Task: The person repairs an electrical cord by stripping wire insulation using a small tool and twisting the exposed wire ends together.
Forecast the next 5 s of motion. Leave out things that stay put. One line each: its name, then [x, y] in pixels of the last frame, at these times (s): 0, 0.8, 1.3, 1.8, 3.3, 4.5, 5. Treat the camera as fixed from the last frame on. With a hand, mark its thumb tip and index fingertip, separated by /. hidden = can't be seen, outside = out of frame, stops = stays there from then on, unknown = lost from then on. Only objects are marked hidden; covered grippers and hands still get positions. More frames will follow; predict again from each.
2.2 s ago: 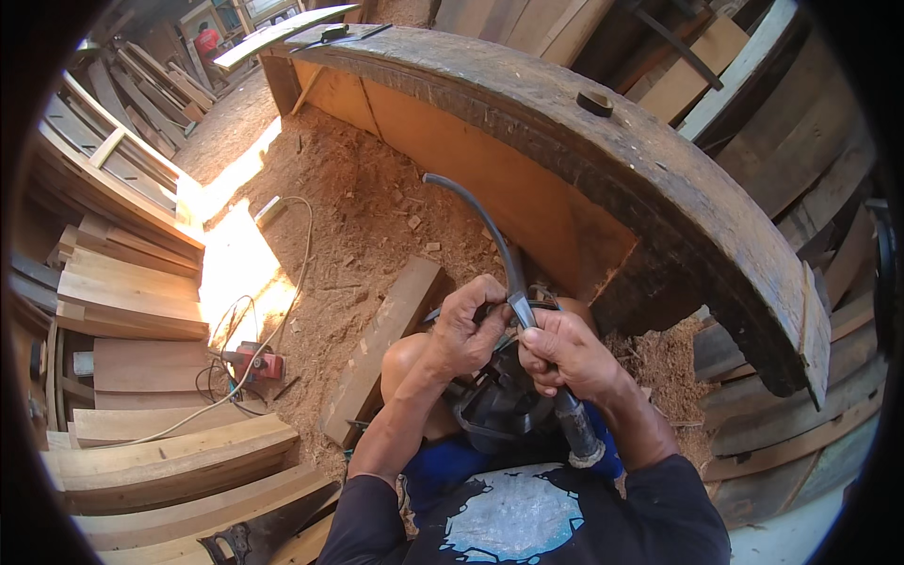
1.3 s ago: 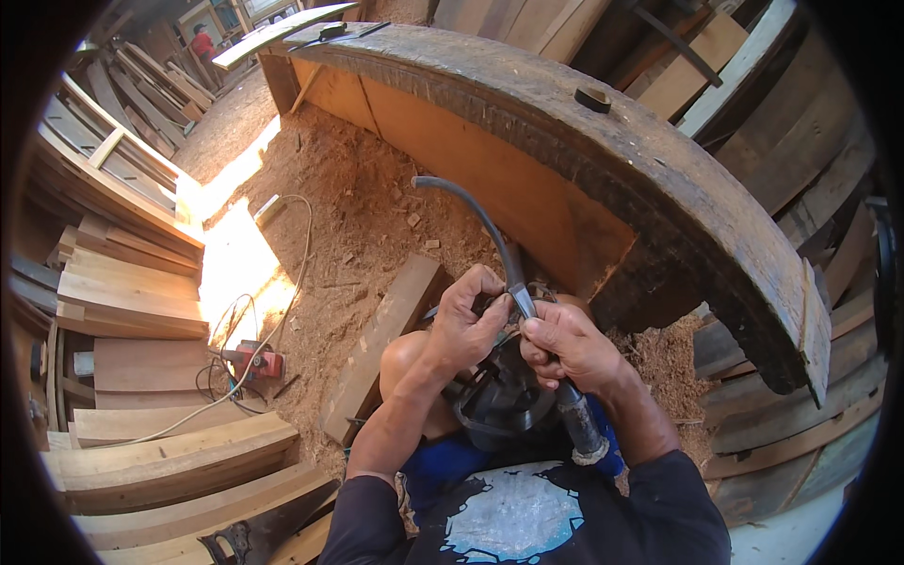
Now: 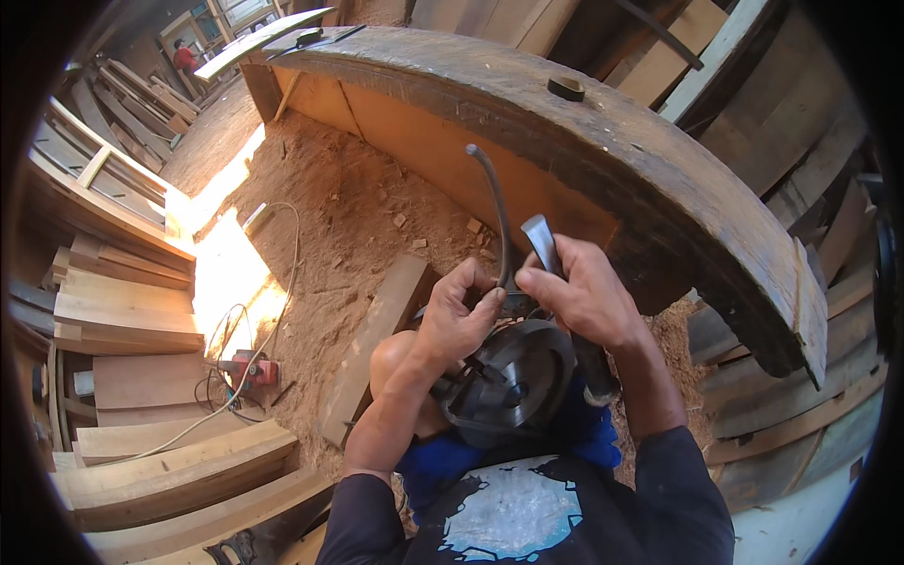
grey electrical cord: [504, 226] [536, 235] [539, 244] [525, 249] [504, 227] [492, 227] [512, 277]
steel chisel with dark handle: [566, 304] [560, 265] [562, 267] [558, 265] [547, 347] [551, 346] [563, 281]
left hand: [498, 293]/[486, 296] [501, 288]/[511, 287] [507, 301]/[512, 288] [498, 292]/[507, 291] [496, 284]/[497, 285] [496, 290]/[496, 288] [497, 286]/[502, 294]
right hand: [521, 276]/[539, 285] [530, 245]/[538, 253] [536, 249]/[545, 263] [521, 254]/[543, 252] [536, 343]/[524, 294] [536, 333]/[525, 288] [526, 265]/[527, 255]

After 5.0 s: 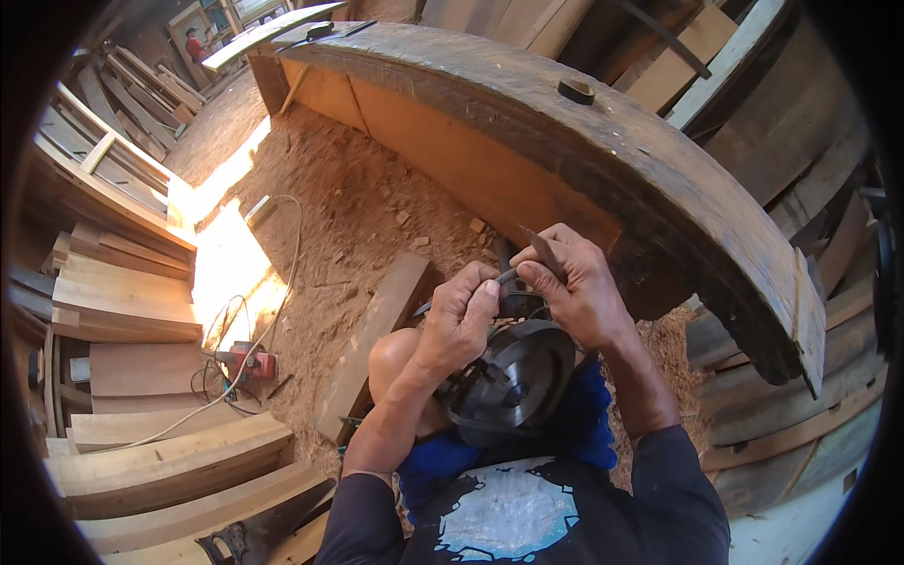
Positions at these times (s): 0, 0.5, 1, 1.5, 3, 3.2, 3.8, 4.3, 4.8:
grey electrical cord: [510, 275] [493, 283] [501, 280] [502, 283] [494, 285] [494, 285] [493, 289] [508, 255] [498, 256]
steel chisel with dark handle: [561, 281] [535, 277] [554, 270] [537, 282] [539, 279] [537, 279] [542, 275] [551, 278] [535, 294]
left hand: [495, 285]/[500, 292] [480, 287]/[495, 293] [498, 285]/[507, 284] [495, 289]/[506, 285] [486, 292]/[499, 286] [483, 293]/[497, 289] [477, 295]/[496, 294] [496, 298]/[504, 294] [500, 300]/[503, 291]
right hand: [525, 264]/[526, 254] [494, 282]/[498, 291] [514, 268]/[523, 257] [513, 288]/[507, 287] [502, 286]/[499, 289] [502, 287]/[500, 293] [506, 284]/[499, 292] [511, 290]/[517, 287] [518, 296]/[530, 284]

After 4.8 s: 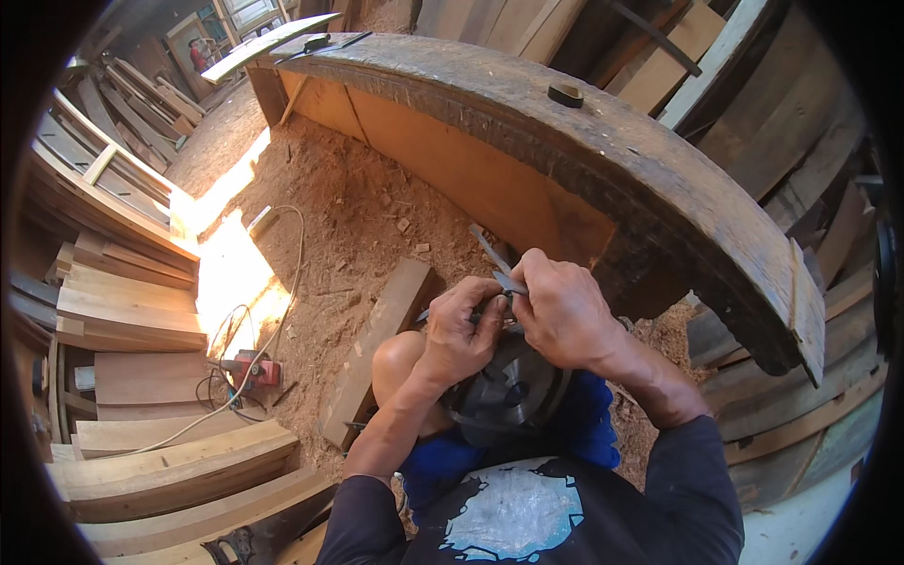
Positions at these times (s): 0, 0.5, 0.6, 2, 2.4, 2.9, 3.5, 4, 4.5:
grey electrical cord: [496, 258] [491, 267] [494, 269] [494, 272] [495, 273] [502, 258] [506, 243] [524, 274] [509, 283]
steel chisel with dark handle: [533, 294] [528, 282] [530, 277] [536, 284] [539, 274] [537, 270] [619, 368] hidden hidden
left hand: [499, 300]/[501, 292] [497, 298]/[501, 292] [495, 298]/[503, 292] [500, 293]/[504, 295] [491, 293]/[500, 300] [487, 292]/[499, 302] [478, 282]/[493, 283] [480, 287]/[486, 287] [501, 292]/[503, 291]
right hand: [517, 296]/[528, 284] [510, 287]/[526, 273] [515, 282]/[526, 276] [522, 291]/[534, 289] [515, 290]/[528, 293] [517, 282]/[524, 293] [597, 337]/[596, 329] [571, 299]/[567, 275] [513, 268]/[509, 275]

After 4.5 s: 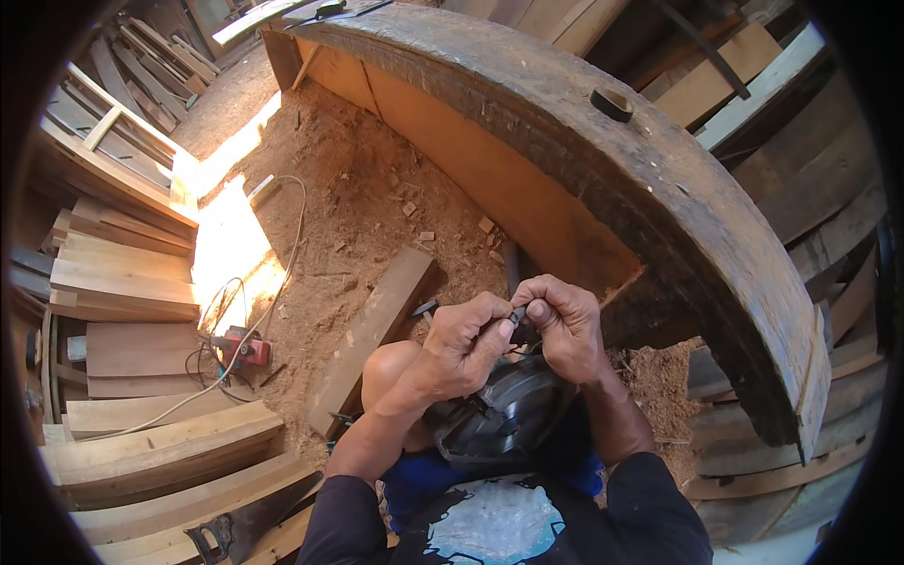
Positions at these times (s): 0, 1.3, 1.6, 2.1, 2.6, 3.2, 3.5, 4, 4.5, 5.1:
grey electrical cord: [517, 315] [525, 302] [532, 323] [521, 318] [518, 293] [518, 311] [518, 316] [514, 311] [511, 311] [530, 319]
left hand: [507, 324]/[510, 321] [513, 318]/[512, 306] [514, 325]/[516, 321] [513, 337]/[516, 339] [505, 304]/[509, 310] [512, 322]/[516, 320] [509, 329]/[513, 326] [508, 321]/[514, 314] [500, 319]/[504, 316] [515, 324]/[517, 322]
right hand: [525, 301]/[519, 305] [539, 312]/[540, 292] [546, 320]/[542, 308] [532, 313]/[516, 326] [535, 302]/[538, 272] [534, 319]/[521, 305] [538, 321]/[526, 307] [518, 320]/[526, 313] [524, 318]/[520, 302] [541, 320]/[545, 309]

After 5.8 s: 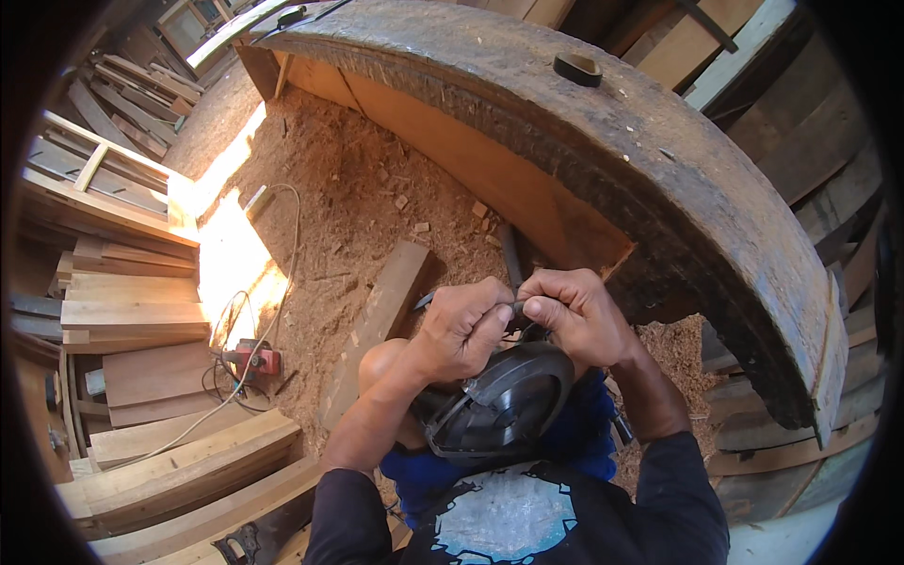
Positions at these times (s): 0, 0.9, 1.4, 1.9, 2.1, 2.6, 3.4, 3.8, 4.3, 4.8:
grey electrical cord: [517, 305] [513, 273] [505, 295] [506, 305] [505, 306] [496, 291] [507, 300] [509, 296] [520, 254] [475, 271]
left hand: [503, 309]/[503, 308] [485, 294]/[492, 302] [492, 306]/[497, 307] [496, 314]/[496, 314] [493, 316]/[495, 315] [475, 300]/[484, 311] [493, 307]/[500, 312] [474, 299]/[485, 305] [470, 297]/[482, 302] [466, 310]/[476, 304]
right hand: [522, 308]/[521, 311] [510, 285]/[541, 256] [507, 310]/[511, 293] [517, 313]/[516, 309] [518, 307]/[517, 305] [512, 301]/[511, 280] [512, 292]/[512, 294] [542, 291]/[519, 293] [528, 226]/[521, 237] [469, 261]/[485, 285]

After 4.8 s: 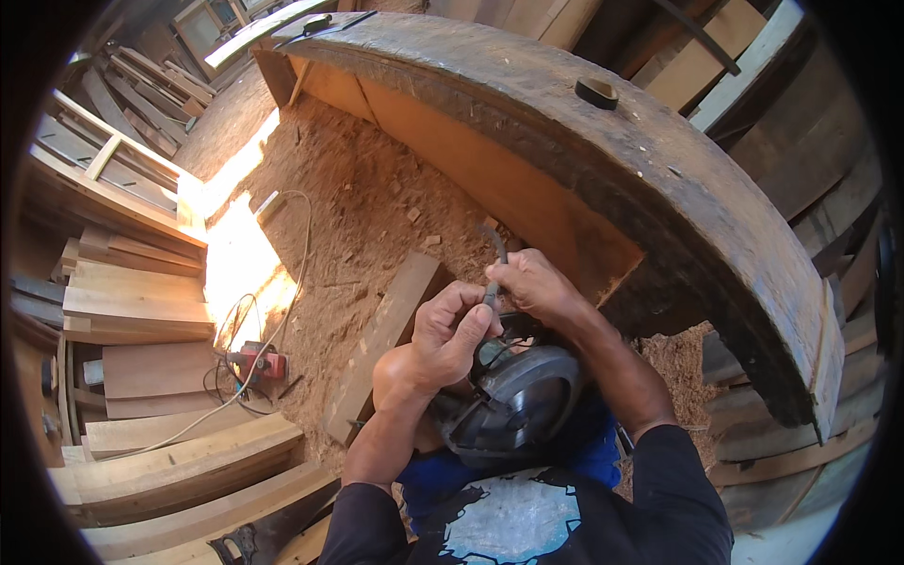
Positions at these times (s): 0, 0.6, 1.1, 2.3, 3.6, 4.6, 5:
grey electrical cord: [496, 277] [522, 264] [534, 239] [552, 256] [534, 239] stops
steel chisel with dark handle: [631, 426] [631, 426] [631, 426] [631, 426] hidden [562, 396] [552, 392]
left hand: [489, 312]/[497, 307] [506, 317]/[508, 318] [511, 311]/[505, 310] [511, 313]/[511, 316] [500, 296]/[506, 300] [507, 312]/[509, 310] [502, 310]/[504, 307]
right hand: [489, 268]/[503, 292] [519, 230]/[521, 267] [542, 310]/[547, 298] [587, 321]/[580, 318] [624, 419]/[632, 413] [553, 367]/[557, 345] [543, 367]/[545, 329]

